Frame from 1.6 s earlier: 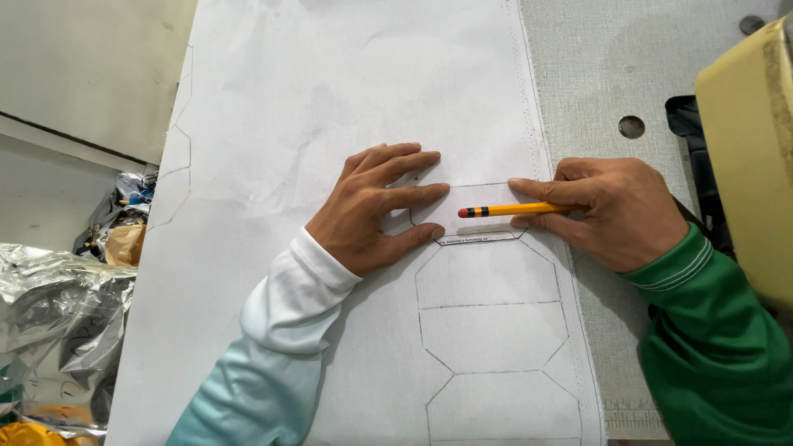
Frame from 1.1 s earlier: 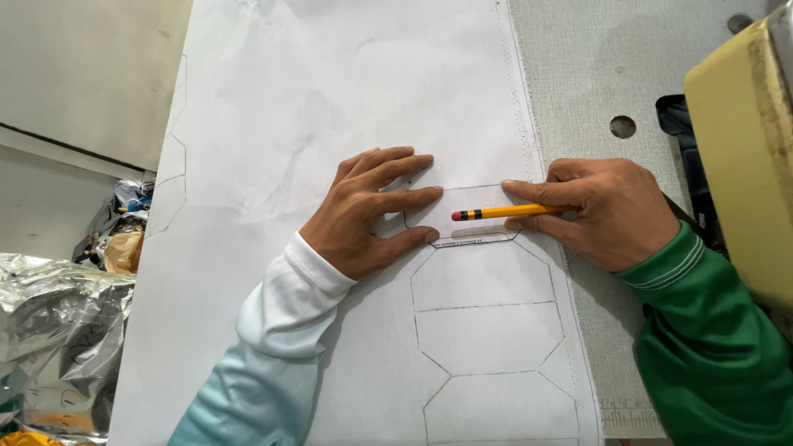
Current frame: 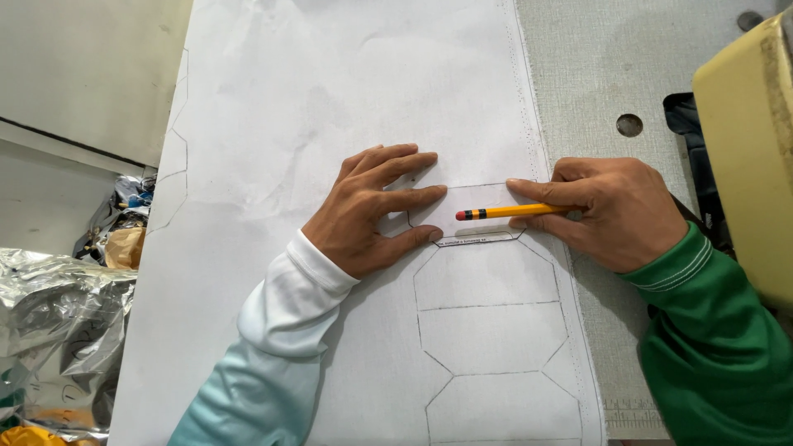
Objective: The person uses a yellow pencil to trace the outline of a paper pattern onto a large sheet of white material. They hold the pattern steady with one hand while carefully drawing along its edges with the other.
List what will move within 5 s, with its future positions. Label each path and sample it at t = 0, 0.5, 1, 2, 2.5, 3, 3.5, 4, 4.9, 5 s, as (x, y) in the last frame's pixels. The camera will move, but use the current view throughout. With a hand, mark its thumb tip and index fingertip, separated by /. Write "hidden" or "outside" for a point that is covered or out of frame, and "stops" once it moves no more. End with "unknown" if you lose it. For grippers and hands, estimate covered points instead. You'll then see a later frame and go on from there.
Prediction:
yellow pencil with red eraser: (528, 209) (530, 211) (532, 209) (569, 192) (542, 199) (554, 192) (658, 182) (635, 259) (628, 271) (634, 283)
left hand: (441, 236)/(444, 197) (443, 235)/(447, 198) (436, 232)/(471, 215) (447, 234)/(497, 229) (474, 250)/(519, 233) (520, 283)/(524, 237) (528, 293)/(519, 234) (528, 285)/(519, 238) stops
right hand: (521, 224)/(508, 182) (522, 225)/(510, 184) (521, 225)/(512, 186) (539, 204)/(535, 183) (529, 207)/(528, 198) (539, 199)/(534, 198) (585, 152)/(588, 142) (583, 231)/(582, 205) (581, 236)/(573, 218) (584, 248)/(578, 225)

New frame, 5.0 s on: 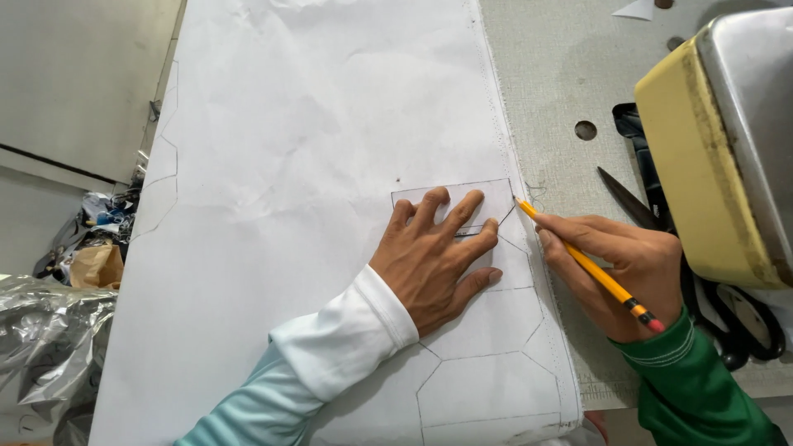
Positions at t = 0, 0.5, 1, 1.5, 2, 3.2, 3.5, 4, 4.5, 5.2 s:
yellow pencil with red eraser: (587, 264) (590, 275) (591, 274) (583, 251) (640, 250) (625, 184) (626, 184) (630, 179) (644, 176) (500, 140)
left hand: (499, 274)/(491, 230) (494, 272)/(492, 229) (495, 269)/(491, 227) (494, 265)/(493, 226) (457, 238)/(490, 226) (463, 240)/(489, 227) (466, 241)/(489, 228) (463, 245)/(490, 230) (466, 246)/(488, 231) (470, 265)/(478, 228)
right hand: (545, 236)/(539, 215) (549, 245)/(541, 229) (547, 242)/(540, 226) (546, 220)/(538, 202) (560, 237)/(564, 219) (547, 192)/(547, 198) (548, 191)/(548, 193) (555, 183)/(555, 192) (565, 177)/(566, 181) (440, 162)/(442, 162)

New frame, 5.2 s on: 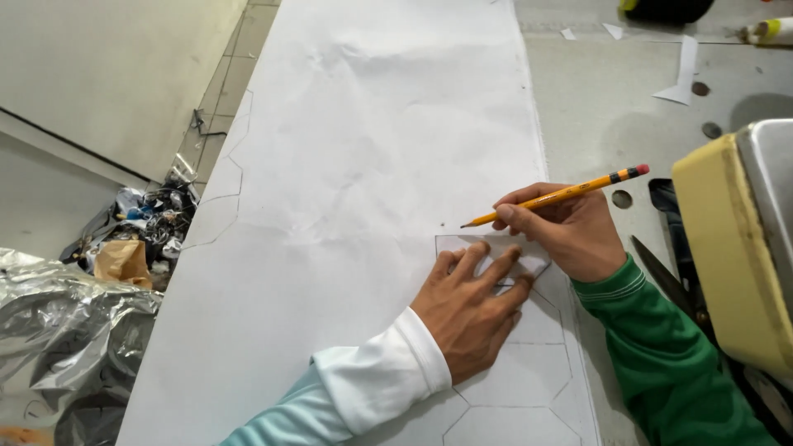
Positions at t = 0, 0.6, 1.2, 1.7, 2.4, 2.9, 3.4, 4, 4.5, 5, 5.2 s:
yellow pencil with red eraser: (556, 197) (523, 204) (560, 201) (620, 197) (620, 198) (635, 197) (639, 195) (641, 196) (591, 222) (560, 256) (545, 264)
left hand: (515, 308)/(526, 275) (513, 309)/(524, 272) (510, 308)/(523, 268) (510, 307)/(527, 271) (510, 304)/(528, 270) (510, 306)/(531, 269) (508, 307)/(531, 270) (508, 306)/(533, 271) (512, 306)/(535, 269) (483, 277)/(502, 272) (456, 264)/(466, 260)
right hand: (497, 210)/(496, 208) (468, 216)/(469, 217) (500, 213)/(498, 217) (551, 210)/(549, 210) (548, 211)/(553, 212) (567, 209)/(569, 217) (571, 208)/(572, 213) (575, 209)/(573, 215) (525, 225)/(516, 217) (517, 246)/(515, 242) (502, 260)/(501, 249)

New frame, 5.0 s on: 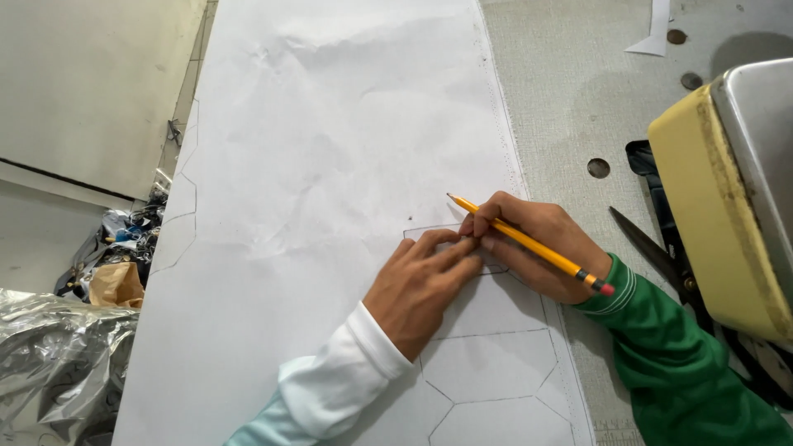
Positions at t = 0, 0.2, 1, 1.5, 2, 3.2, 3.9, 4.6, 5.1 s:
yellow pencil with red eraser: (529, 243) (516, 252) (456, 288) (433, 296) (311, 252) (367, 292) (371, 297) (372, 311) (372, 320)
left hand: (454, 273)/(473, 265) (430, 259)/(437, 255) (425, 256)/(429, 227) (422, 253)/(412, 228) (391, 225)/(388, 224) (406, 241)/(401, 242) (409, 246)/(403, 250) (413, 259)/(405, 262) (403, 263)/(397, 273)
right hand: (485, 238)/(482, 234) (472, 252)/(469, 242) (467, 255)/(455, 262) (469, 255)/(426, 258) (466, 262)/(421, 263) (478, 265)/(428, 263) (480, 264)/(426, 262) (480, 263)/(431, 261) (480, 257)/(431, 261)

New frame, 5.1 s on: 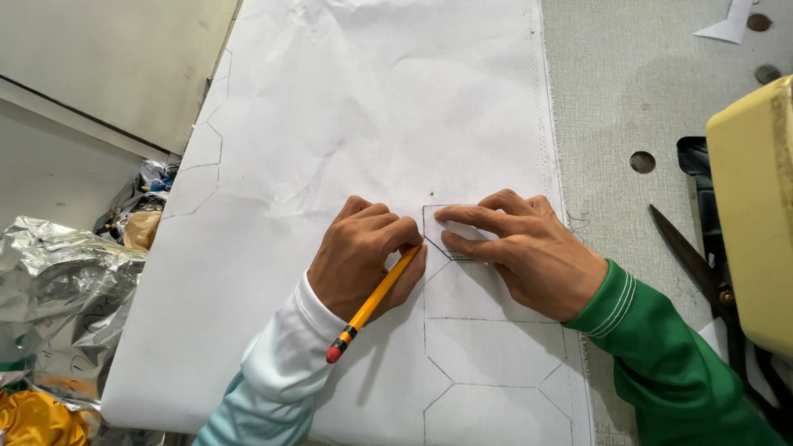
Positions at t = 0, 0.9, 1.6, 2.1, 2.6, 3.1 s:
yellow pencil with red eraser: (377, 296) (350, 275) (367, 266) (360, 260) (349, 249) (351, 252)
left hand: (415, 243)/(407, 252) (439, 276)/(426, 270) (442, 273)/(437, 269) (433, 262)/(428, 263) (424, 249)/(415, 254) (426, 254)/(416, 257)

